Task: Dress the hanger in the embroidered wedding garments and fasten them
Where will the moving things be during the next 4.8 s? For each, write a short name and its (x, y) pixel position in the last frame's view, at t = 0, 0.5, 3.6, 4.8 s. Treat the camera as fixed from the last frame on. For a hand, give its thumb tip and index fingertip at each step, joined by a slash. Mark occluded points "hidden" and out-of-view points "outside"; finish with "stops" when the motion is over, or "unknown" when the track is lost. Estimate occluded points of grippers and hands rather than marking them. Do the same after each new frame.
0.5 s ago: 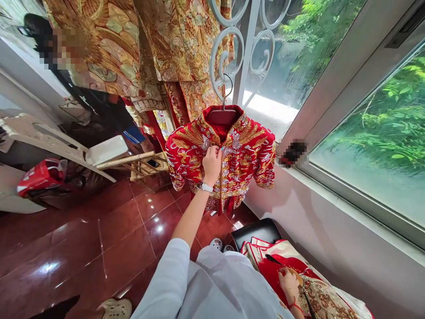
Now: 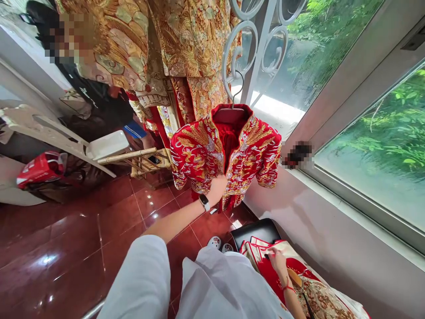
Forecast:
cream garment with red trim: (302, 282) (258, 254) stops
red embroidered jacket: (226, 158) (224, 159) (318, 285) (318, 285)
red pleated embroidered skirt: hidden (218, 181) (226, 162) (224, 167)
left hand: (223, 178)/(224, 182) (232, 224)/(232, 229) (224, 157)/(224, 155) (214, 158)/(215, 158)
right hand: (271, 252)/(268, 251) (237, 202)/(237, 204) (280, 215)/(281, 209) (219, 214)/(221, 215)

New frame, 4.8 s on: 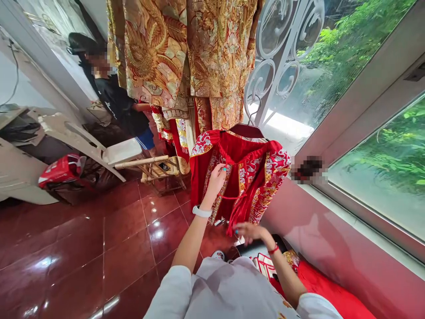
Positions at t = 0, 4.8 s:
red pleated embroidered skirt: (236, 177) (228, 237)
right hand: (230, 224)/(231, 225) (246, 225)/(238, 221)

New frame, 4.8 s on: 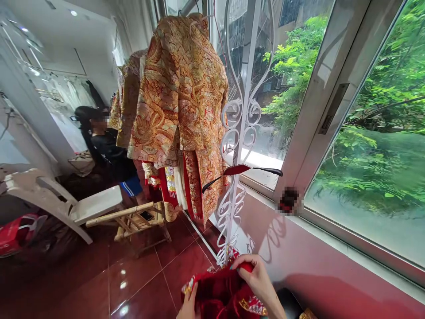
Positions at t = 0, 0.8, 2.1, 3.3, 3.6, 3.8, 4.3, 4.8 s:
red pleated embroidered skirt: (222, 295) (236, 274) (234, 244) (230, 234) (242, 242) (247, 231) (240, 225) (241, 217)
dark red hanger: (238, 169) (238, 169) (238, 169) (228, 174) stops
right hand: (240, 273)/(232, 270) (251, 231)/(248, 224) (261, 193)/(270, 167) (256, 199)/(257, 185) (268, 199)/(269, 183) (278, 190)/(280, 185) (275, 185)/(274, 183) (280, 176)/(276, 174)

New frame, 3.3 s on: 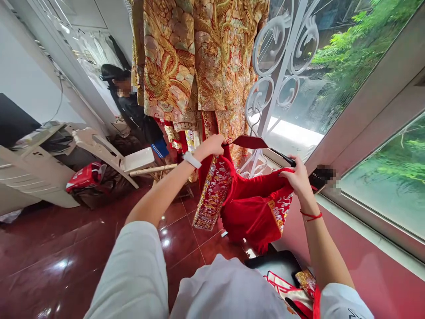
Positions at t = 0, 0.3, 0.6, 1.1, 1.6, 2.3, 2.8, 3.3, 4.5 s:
red pleated embroidered skirt: (244, 202) (256, 212) (263, 203) (256, 196) (258, 189) (261, 198) (247, 195) (239, 192) (266, 211)
left hand: (218, 151)/(224, 148) (223, 151)/(228, 150) (222, 152)/(227, 149) (222, 155)/(227, 152) (220, 153)/(223, 150) (221, 153)/(224, 151) (222, 152)/(223, 150) (220, 154)/(224, 149) (228, 155)/(231, 154)
right hand: (280, 174)/(284, 158) (295, 175)/(300, 158) (311, 167)/(314, 162) (307, 161)/(305, 159) (319, 150)/(313, 148) (305, 149)/(301, 141) (280, 167)/(268, 160) (293, 167)/(283, 164) (358, 171)/(371, 177)

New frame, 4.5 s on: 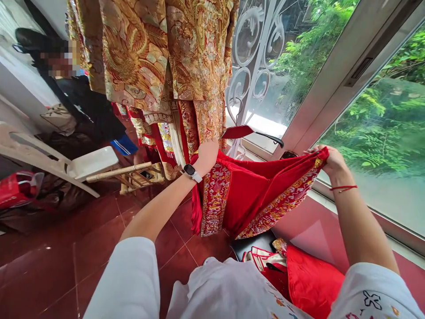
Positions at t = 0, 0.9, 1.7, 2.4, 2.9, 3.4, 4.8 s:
red pleated embroidered skirt: (249, 193) (240, 189) (234, 183) (227, 182) (224, 183) (230, 173) (228, 175)
left hand: (211, 146)/(213, 145) (208, 147)/(212, 143) (206, 147)/(210, 143) (204, 144)/(209, 138) (198, 148)/(206, 140) (190, 132)/(198, 124) (226, 129)/(222, 129)
right hand: (313, 151)/(321, 155) (300, 158)/(290, 155) (270, 100)/(266, 95) (243, 165)/(234, 163) (257, 141)/(254, 133) (276, 134)/(282, 137) unknown

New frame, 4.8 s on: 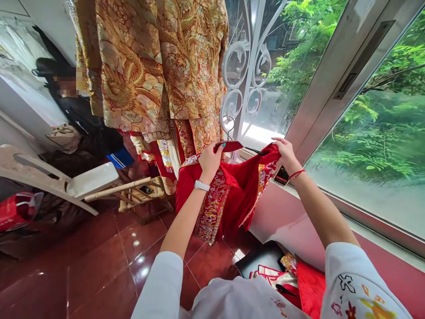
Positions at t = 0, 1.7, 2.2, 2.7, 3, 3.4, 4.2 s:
left hand: (222, 144)/(219, 145) (227, 214)/(226, 209) (224, 233)/(224, 233) (223, 239)/(227, 241) (223, 238)/(218, 247) (228, 242)/(224, 251) (229, 189)/(227, 197)

